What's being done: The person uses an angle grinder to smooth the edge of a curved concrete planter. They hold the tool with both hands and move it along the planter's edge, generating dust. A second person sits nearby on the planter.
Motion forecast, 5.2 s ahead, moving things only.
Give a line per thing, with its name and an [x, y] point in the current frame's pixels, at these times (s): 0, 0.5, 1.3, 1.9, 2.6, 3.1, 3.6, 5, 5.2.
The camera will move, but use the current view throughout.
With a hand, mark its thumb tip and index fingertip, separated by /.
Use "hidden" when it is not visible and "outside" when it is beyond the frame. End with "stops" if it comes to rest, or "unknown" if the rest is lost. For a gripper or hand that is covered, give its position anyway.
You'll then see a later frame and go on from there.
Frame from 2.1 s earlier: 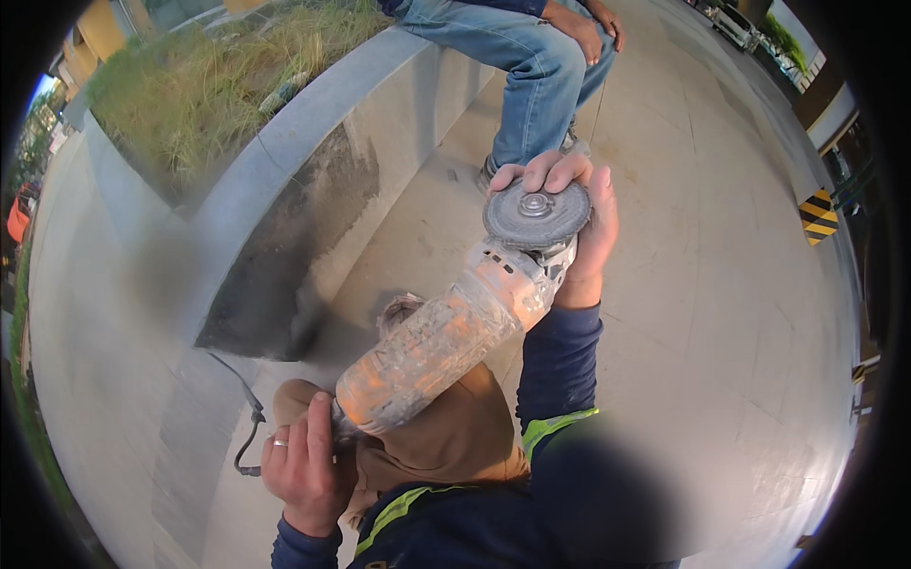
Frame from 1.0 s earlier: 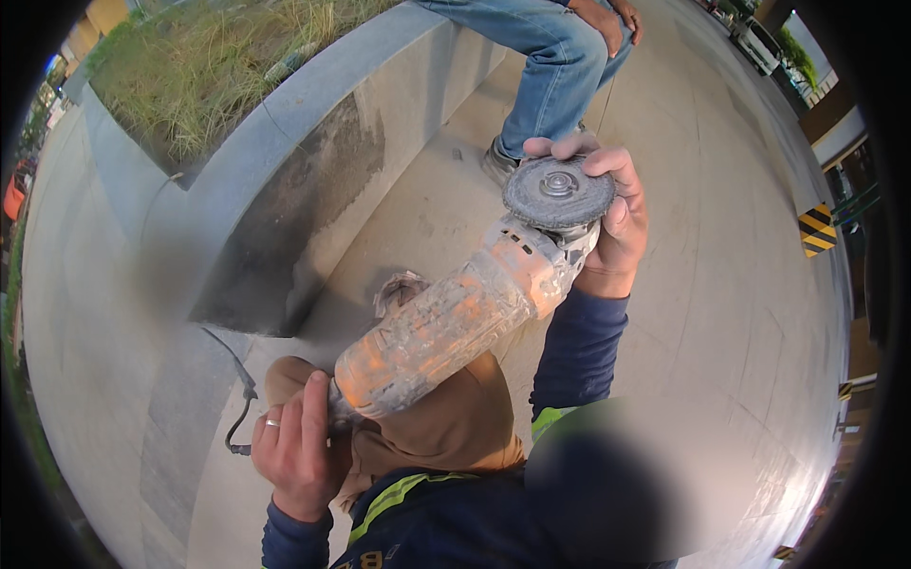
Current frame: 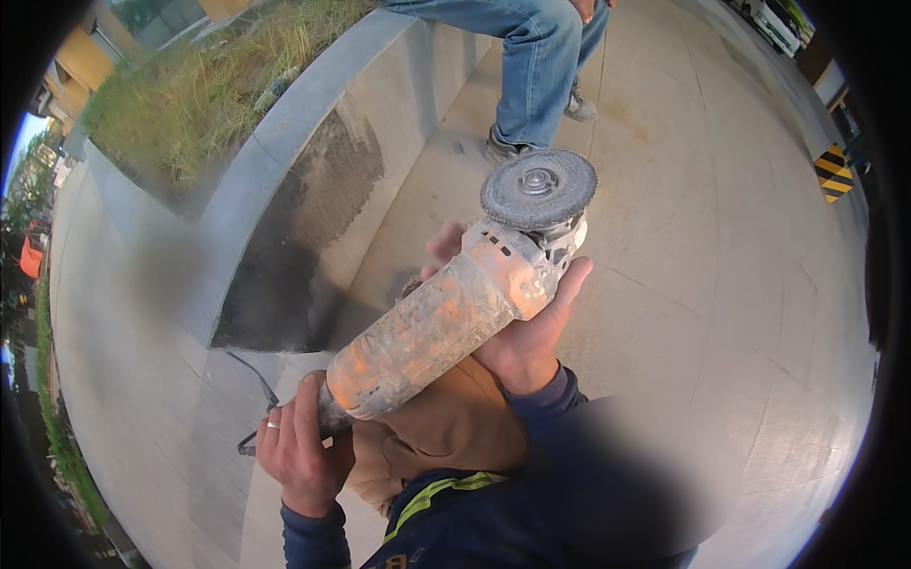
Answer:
dusty orange and grey angle grinder: [444, 319] [442, 313] [439, 321] [441, 324] [440, 324] [437, 310] [487, 299] [474, 308] [466, 304]
left hand: [339, 409]/[306, 376] [345, 417]/[310, 376] [345, 416]/[302, 382] [342, 417]/[311, 383] [342, 418]/[310, 384] [370, 406]/[322, 371] [406, 380]/[362, 337] [371, 395]/[360, 356] [398, 385]/[355, 346]
right hand: [602, 250]/[496, 208] [547, 295]/[461, 231] [547, 301]/[462, 234] [550, 313]/[463, 240] [546, 306]/[462, 240] [538, 287]/[472, 230] [608, 255]/[555, 217] [600, 260]/[547, 217] [601, 251]/[546, 206]

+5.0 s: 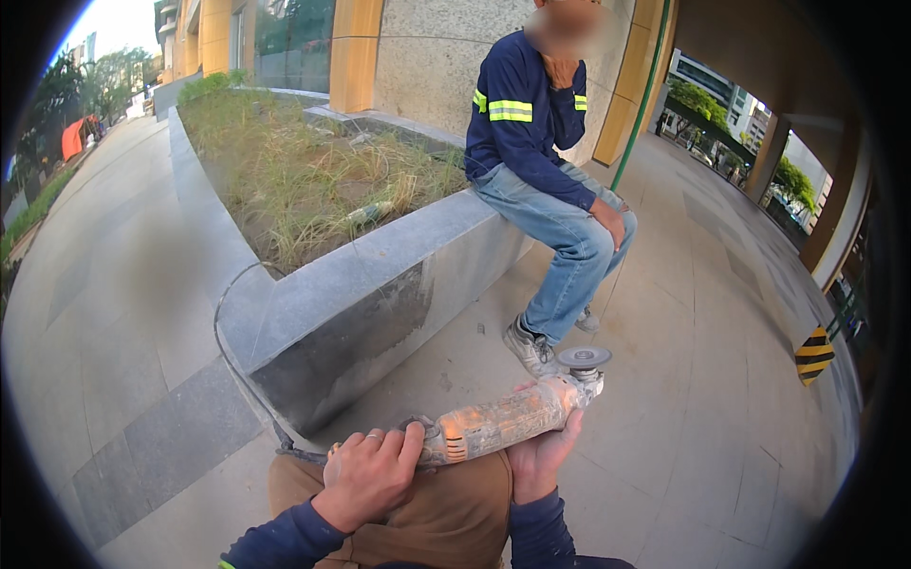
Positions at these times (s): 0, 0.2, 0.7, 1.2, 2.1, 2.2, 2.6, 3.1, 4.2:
dusty orange and grey angle grinder: [498, 421] [493, 418] [501, 422] [490, 419] [494, 419] [488, 421] [465, 375] [419, 398] [413, 346]
left hand: [400, 463]/[410, 430] [424, 461]/[413, 420] [429, 447]/[411, 422] [437, 457]/[403, 414] [381, 459]/[385, 434] [378, 461]/[381, 436] [390, 434]/[377, 418] [380, 459]/[366, 448] [382, 429]/[365, 420]
right hand: [583, 409]/[554, 379] [585, 403]/[554, 372] [598, 414]/[568, 376] [579, 407]/[551, 377] [582, 405]/[550, 375] [581, 406]/[547, 376] [549, 357]/[511, 326] [441, 368]/[455, 369] [431, 307]/[444, 313]

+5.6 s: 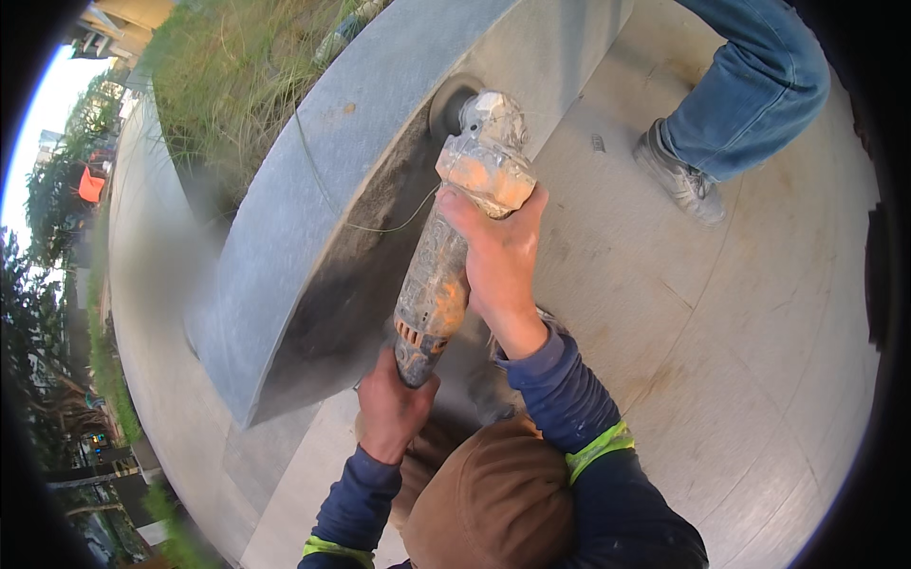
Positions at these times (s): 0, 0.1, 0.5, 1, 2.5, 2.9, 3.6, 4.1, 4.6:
dusty orange and grey angle grinder: [450, 250] [447, 248] [448, 250] [451, 257] [449, 278] [446, 265] [443, 260] [442, 262] [445, 271]
right hand: [450, 190]/[498, 170] [448, 192]/[498, 172] [446, 193]/[499, 174] [448, 198]/[498, 182] [448, 218]/[494, 205] [445, 204]/[494, 192] [442, 202]/[491, 187] [444, 203]/[492, 191] [447, 211]/[492, 200]

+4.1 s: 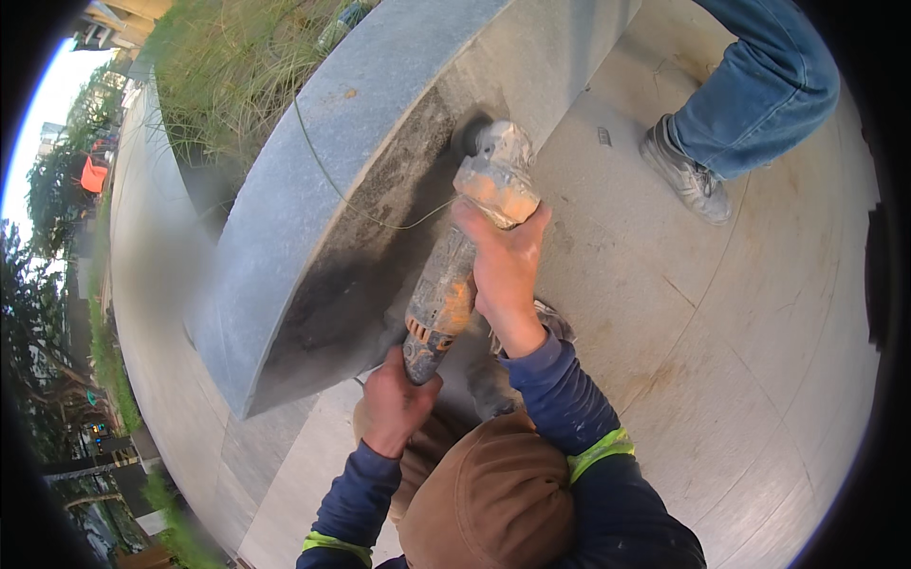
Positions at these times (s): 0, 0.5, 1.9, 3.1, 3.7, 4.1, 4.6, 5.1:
right hand: [463, 201]/[510, 190] [464, 210]/[509, 200] [460, 185]/[512, 171] [467, 195]/[513, 187] [468, 193]/[513, 185] [469, 198]/[511, 193] [468, 209]/[509, 204] unknown

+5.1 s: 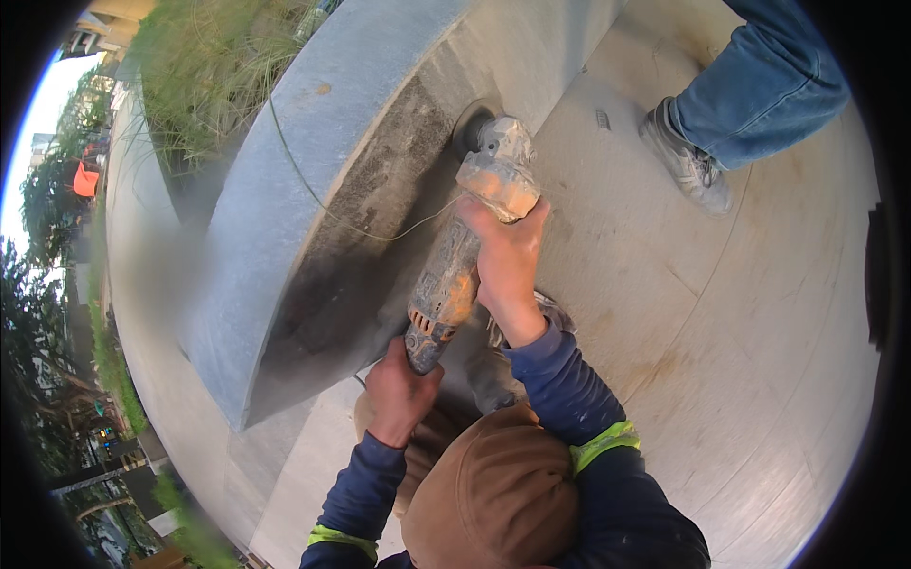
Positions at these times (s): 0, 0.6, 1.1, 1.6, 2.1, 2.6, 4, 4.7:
dusty orange and grey angle grinder: [458, 255] [464, 260] [471, 258] [474, 253] [474, 258] [437, 253] [452, 272] [461, 278]
left hand: [431, 364]/[412, 348] [434, 366]/[415, 354] [447, 368]/[427, 350] [445, 370]/[420, 358] [444, 365]/[420, 354] [413, 370]/[386, 363] [427, 381]/[399, 370] [432, 382]/[407, 369]

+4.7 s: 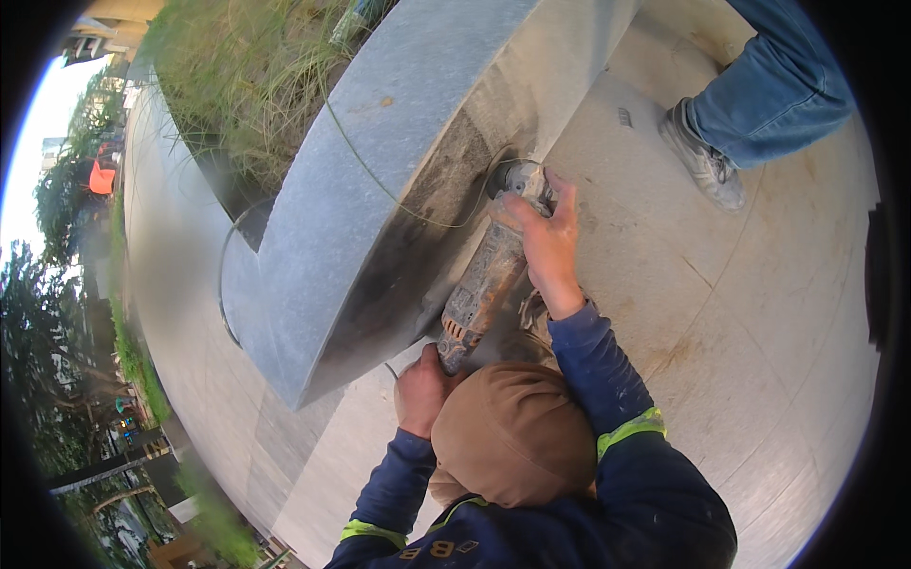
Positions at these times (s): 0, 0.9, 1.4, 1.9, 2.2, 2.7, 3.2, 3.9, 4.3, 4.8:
dusty orange and grey angle grinder: [488, 273] [482, 265] [479, 250] [472, 256] [484, 270] [480, 271] [478, 260] [482, 273] [475, 257] [481, 266]
right hand: [509, 194]/[543, 171] [495, 190]/[537, 156] [491, 179]/[534, 132] [477, 189]/[523, 134] [494, 201]/[535, 164] [488, 202]/[530, 160] [482, 192]/[527, 145] [488, 207]/[529, 171] [489, 188]/[536, 143] [493, 191]/[537, 151]

